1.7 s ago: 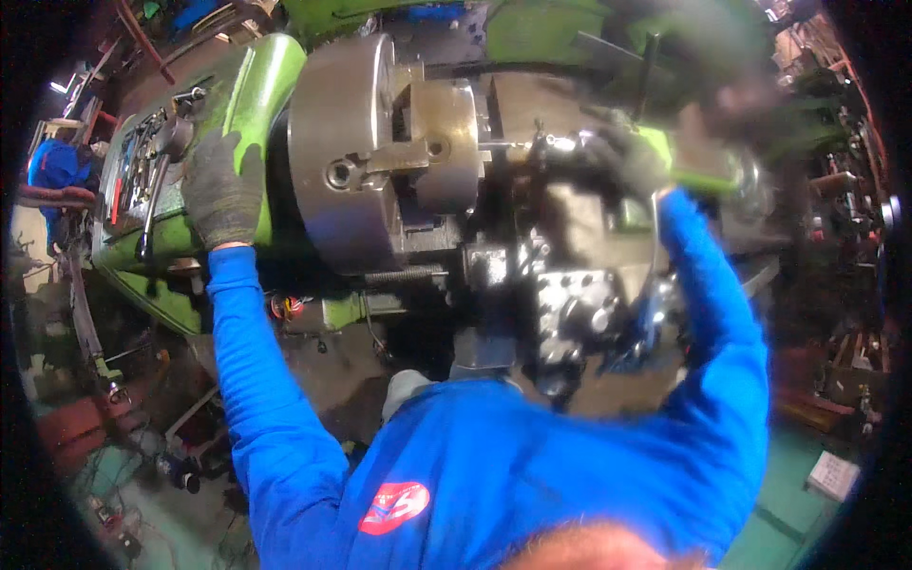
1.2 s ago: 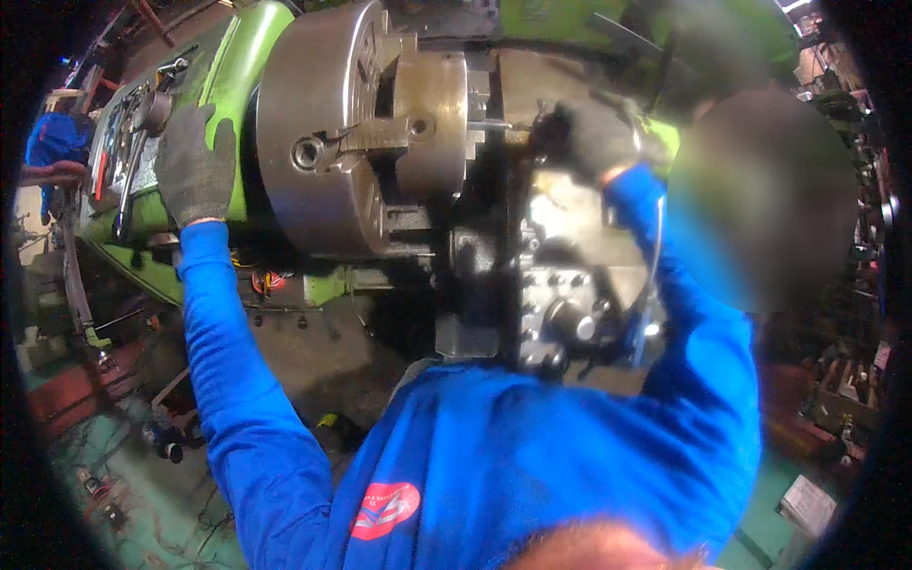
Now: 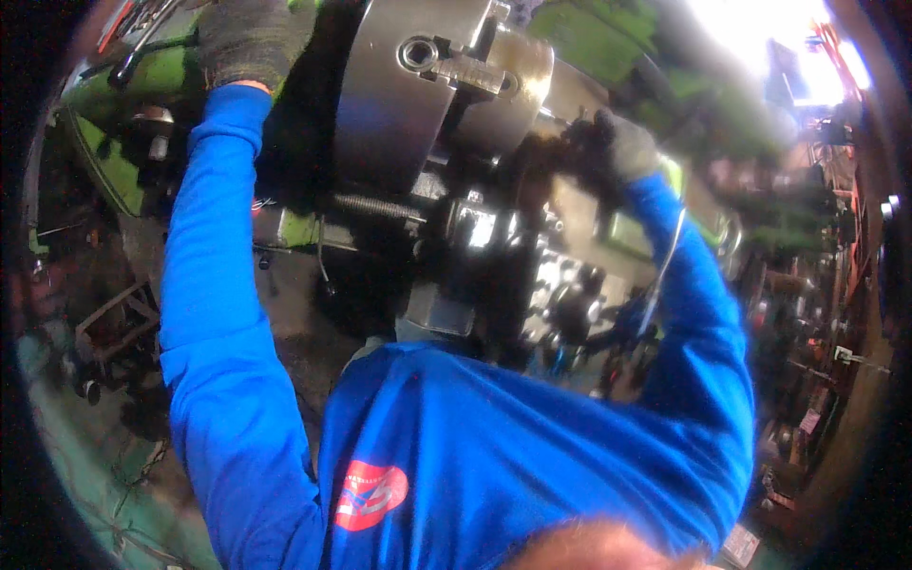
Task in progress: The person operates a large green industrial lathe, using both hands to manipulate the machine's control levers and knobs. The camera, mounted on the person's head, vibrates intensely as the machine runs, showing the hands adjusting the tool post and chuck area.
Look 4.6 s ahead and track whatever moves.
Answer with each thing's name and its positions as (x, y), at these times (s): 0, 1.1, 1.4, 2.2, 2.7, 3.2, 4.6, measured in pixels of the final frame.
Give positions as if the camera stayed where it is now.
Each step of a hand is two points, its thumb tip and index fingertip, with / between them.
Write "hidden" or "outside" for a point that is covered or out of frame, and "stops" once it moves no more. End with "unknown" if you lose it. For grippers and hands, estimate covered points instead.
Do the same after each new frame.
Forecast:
metal T-handle tap wrench: (576, 135) (591, 126) (585, 126) (593, 119) (576, 135) (574, 134) (581, 128)
right hand: (587, 136)/(601, 130) (587, 135)/(587, 113) (590, 148)/(583, 126) (594, 133)/(588, 114) (579, 108)/(574, 110) (574, 111)/(577, 114) (575, 113)/(569, 111)

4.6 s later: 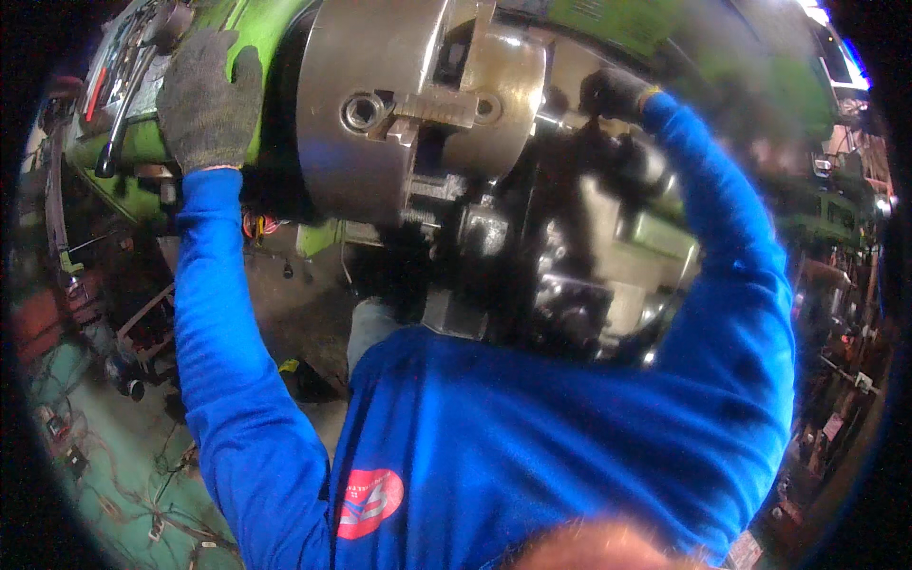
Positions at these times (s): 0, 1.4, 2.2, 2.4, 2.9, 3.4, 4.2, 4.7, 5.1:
metal T-handle tap wrench: (591, 131) (655, 181) (563, 121) (564, 118) (582, 132) (587, 133) (588, 135) stops
left hand: (248, 48)/(231, 34) (536, 227)/(549, 203) (584, 107)/(568, 90) (592, 97)/(566, 80) (596, 88)/(587, 83) (579, 167)/(576, 170) (575, 164)/(568, 168) (544, 215)/(525, 194) (559, 237)/(550, 211)
right hand: (591, 106)/(585, 104) (703, 157)/(710, 151) (701, 157)/(710, 150) (699, 158)/(710, 152) (702, 157)/(711, 151) (703, 155)/(712, 151) (713, 156)/(729, 154) (712, 157)/(728, 151) (658, 186)/(644, 169)

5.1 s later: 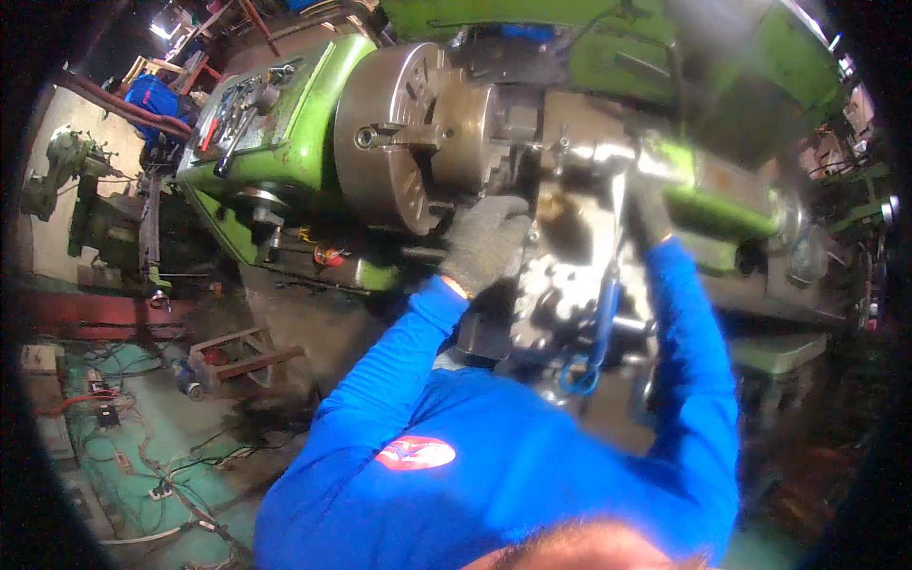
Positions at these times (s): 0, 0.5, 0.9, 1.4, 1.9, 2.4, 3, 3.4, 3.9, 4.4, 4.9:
metal T-handle tap wrench: (561, 150) (561, 150) (561, 150) (564, 158) (566, 158) (568, 158) (565, 154) (566, 153) (570, 152) (565, 149) (564, 169)
dark tailstock locking lever: (675, 85) (675, 85) (675, 85) (675, 85) (675, 85) (675, 85) (675, 85) (675, 85) (675, 85) (676, 98) (676, 111)
left hand: (527, 221)/(522, 206) (623, 200)/(618, 187) (591, 189)/(588, 186) (555, 211)/(555, 214) (566, 207)/(560, 216) (572, 203)/(571, 210) (568, 200)/(568, 198) (572, 177)/(565, 189) (575, 178)/(567, 192) (570, 185)/(564, 185) (551, 193)/(556, 189)
right hand: (621, 166)/(611, 161) (638, 138)/(626, 135) (597, 215)/(600, 206) (603, 237)/(605, 231) (614, 217)/(613, 217) (626, 215)/(625, 220) (590, 199)/(590, 194) (591, 209)/(589, 203) (575, 206)/(568, 195) (574, 214)/(565, 192) (611, 199)/(610, 178)

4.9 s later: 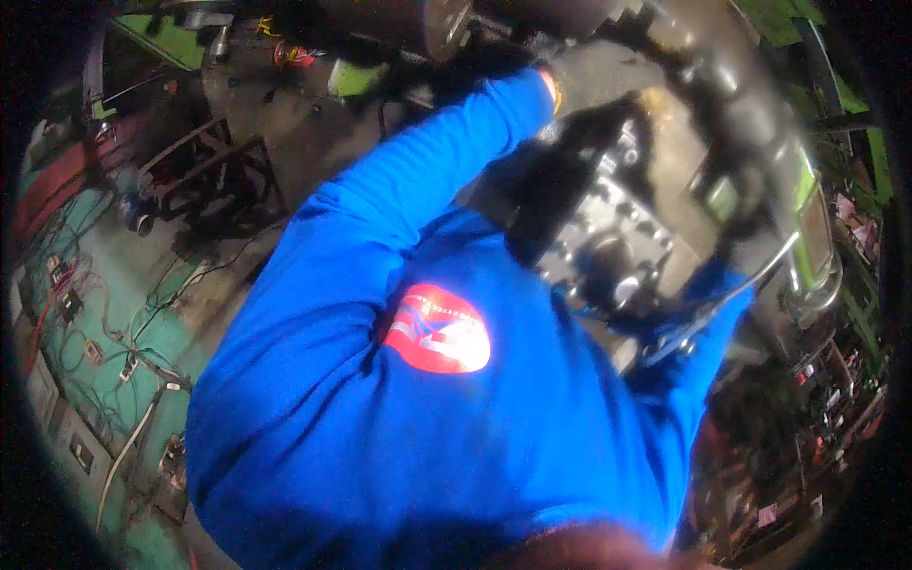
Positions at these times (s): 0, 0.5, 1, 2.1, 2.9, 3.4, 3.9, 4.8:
metal T-handle tap wrench: (687, 68) (692, 44) (689, 43) (695, 38) (689, 42) (694, 43) (687, 49) (685, 47)
dark tailstock locking lever: (828, 136) (820, 138) (838, 144) (825, 160) (830, 162) (833, 159) (831, 147) (836, 148)
left hand: (657, 86)/(661, 80) (692, 81)/(670, 87) (679, 75)/(666, 78) (677, 74)/(667, 80) (673, 66)/(672, 85) (675, 77)/(665, 90) stops
right hand: (732, 164)/(744, 138) (802, 150)/(815, 142) (809, 150)/(818, 142) (811, 151)/(823, 142) (810, 159)/(822, 150) stops

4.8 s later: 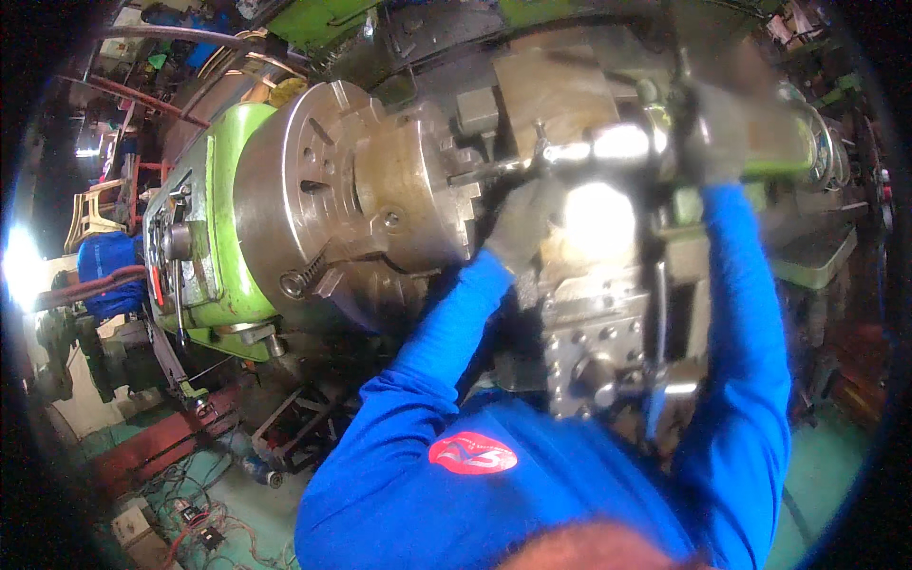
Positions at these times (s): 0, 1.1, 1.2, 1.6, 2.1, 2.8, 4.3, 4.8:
thin steel rod: hidden hidden hidden (815, 192) (757, 214) hidden (551, 115) (564, 121)
dark tailstock locking lever: (684, 68) (690, 64) (682, 59) (682, 37) stops
left hand: (555, 195)/(564, 202) (542, 196)/(556, 200) (539, 214)/(538, 206) (288, 171)/(252, 158) (294, 153)/(247, 144) (285, 167)/(243, 158) (285, 176)/(249, 169) (287, 172)/(253, 171)
right hand: (691, 103)/(687, 81) (682, 93)/(686, 68) (676, 91)/(680, 63) (794, 152)/(781, 122) (701, 238)/(702, 225) (594, 233)/(585, 240) (532, 178)/(545, 177) (536, 181)/(542, 163)

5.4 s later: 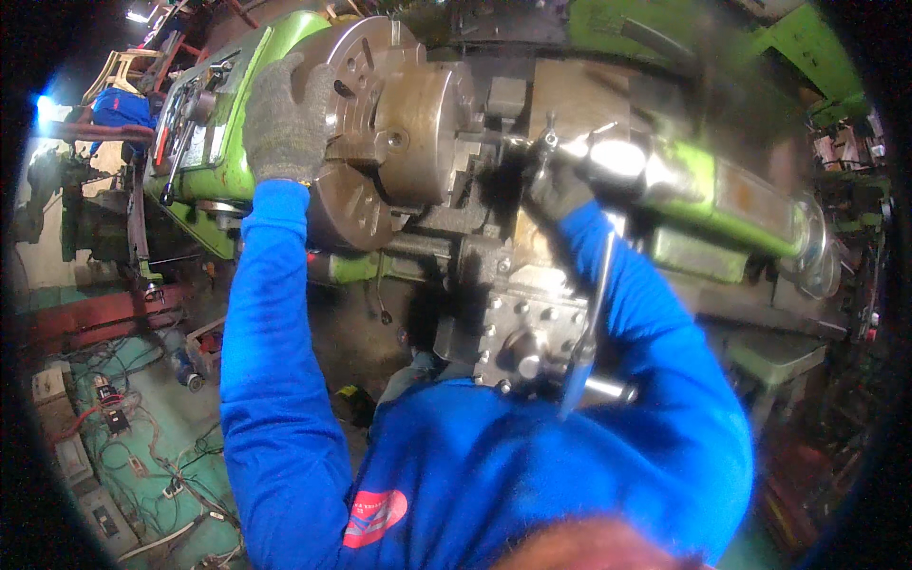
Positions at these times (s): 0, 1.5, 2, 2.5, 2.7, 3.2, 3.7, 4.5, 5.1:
thin steel rod: (581, 137) (588, 199) (537, 198) (528, 220) (556, 197) (639, 276) (667, 350) hidden hidden
dark tailstock locking lever: (707, 88) (707, 88) (707, 88) (707, 88) hidden hidden hidden (687, 83) (683, 95)
right hand: (533, 176)/(542, 165) (589, 207)/(583, 206) (537, 235)/(534, 227) (529, 187)/(526, 197) (564, 217)/(562, 224) (632, 293)/(639, 288) (596, 350)/(608, 339) (694, 122)/(722, 123) (698, 128)/(719, 129)

